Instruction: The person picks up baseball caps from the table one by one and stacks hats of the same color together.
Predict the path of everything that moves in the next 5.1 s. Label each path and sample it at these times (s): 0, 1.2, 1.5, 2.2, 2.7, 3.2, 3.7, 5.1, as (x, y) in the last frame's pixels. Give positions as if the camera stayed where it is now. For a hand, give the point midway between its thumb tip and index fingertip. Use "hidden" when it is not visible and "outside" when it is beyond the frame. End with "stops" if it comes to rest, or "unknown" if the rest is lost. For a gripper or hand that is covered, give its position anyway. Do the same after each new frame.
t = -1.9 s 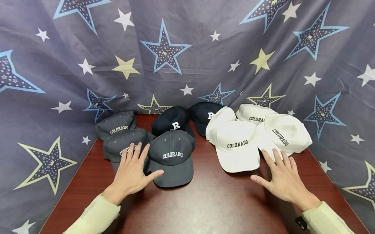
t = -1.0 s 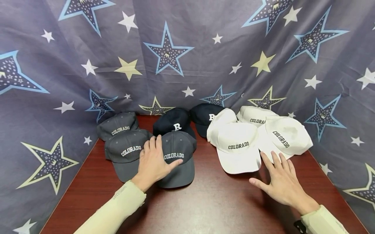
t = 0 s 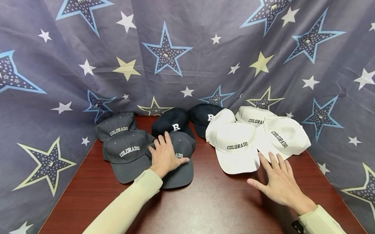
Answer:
gray Colorado cap: (177, 162) (176, 163) (176, 164) (174, 167) (167, 172) (161, 182) (156, 187) (154, 190)
left hand: (173, 144) (173, 142) (172, 142) (171, 142) (164, 147) (158, 157) (152, 162) (148, 157)
right hand: (248, 165) (245, 164) (245, 165) (244, 164) (241, 165) (241, 165) (238, 166) (233, 166)

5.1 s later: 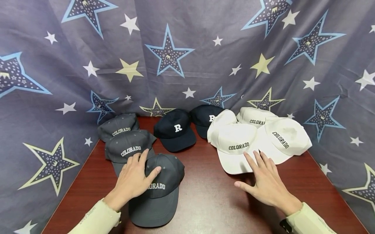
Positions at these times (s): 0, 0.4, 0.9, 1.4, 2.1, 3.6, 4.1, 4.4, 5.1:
gray Colorado cap: (127, 149) (127, 149) (127, 149) (131, 150) (134, 149) (137, 134) (146, 144) (150, 153) (155, 174)
left hand: (150, 157) (147, 152) (133, 138) (132, 138) (129, 138) (128, 118) (141, 125) (147, 132) (153, 149)

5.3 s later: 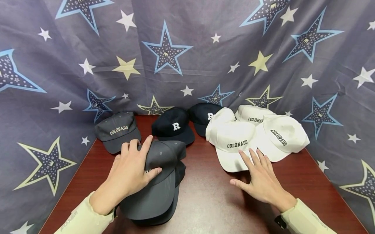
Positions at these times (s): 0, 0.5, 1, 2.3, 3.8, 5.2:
gray Colorado cap: (151, 180) (151, 186) (151, 190) (154, 183) (149, 184) (159, 182)
left hand: (152, 151) (152, 158) (154, 168) (151, 164) (148, 161) (168, 122)

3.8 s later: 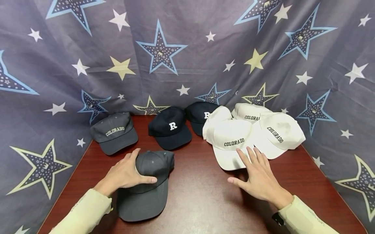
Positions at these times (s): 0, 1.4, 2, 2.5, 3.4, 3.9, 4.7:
gray Colorado cap: (145, 185) (156, 184) stops
navy cap with white R: (170, 128) (170, 128) (174, 128) (175, 129) (177, 130) (179, 128) (185, 127)
left hand: (144, 161) (164, 122) (167, 121) (167, 122) (163, 125) (167, 120) (173, 118)

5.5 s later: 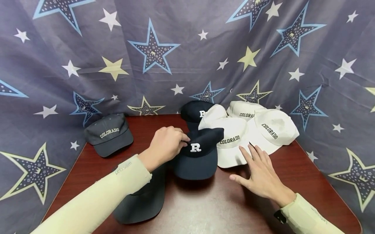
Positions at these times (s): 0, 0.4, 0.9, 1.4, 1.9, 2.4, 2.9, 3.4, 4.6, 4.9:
navy cap with white R: (196, 153) (198, 170) (197, 181) (193, 181) (188, 185) (190, 183) stops
left hand: (184, 141) (187, 158) (185, 169) (178, 171) (173, 174) (175, 170) (176, 167) (170, 164) (154, 160) (152, 160)
right hand: (230, 160) (230, 161) (229, 162) (227, 163) (224, 164) (218, 168) (216, 168) (219, 160) (221, 130) (220, 130)

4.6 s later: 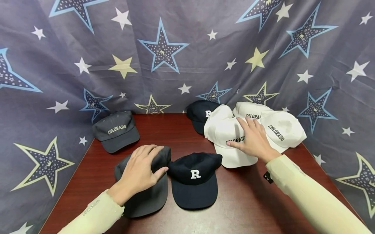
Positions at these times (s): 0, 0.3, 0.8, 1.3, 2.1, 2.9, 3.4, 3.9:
white Colorado cap: (234, 142) (234, 142) (234, 142) (235, 144) (247, 147) (253, 165) (253, 179) (250, 179)
right hand: (227, 130) (226, 130) (225, 131) (227, 132) (244, 133) (250, 149) (248, 160) (246, 161)

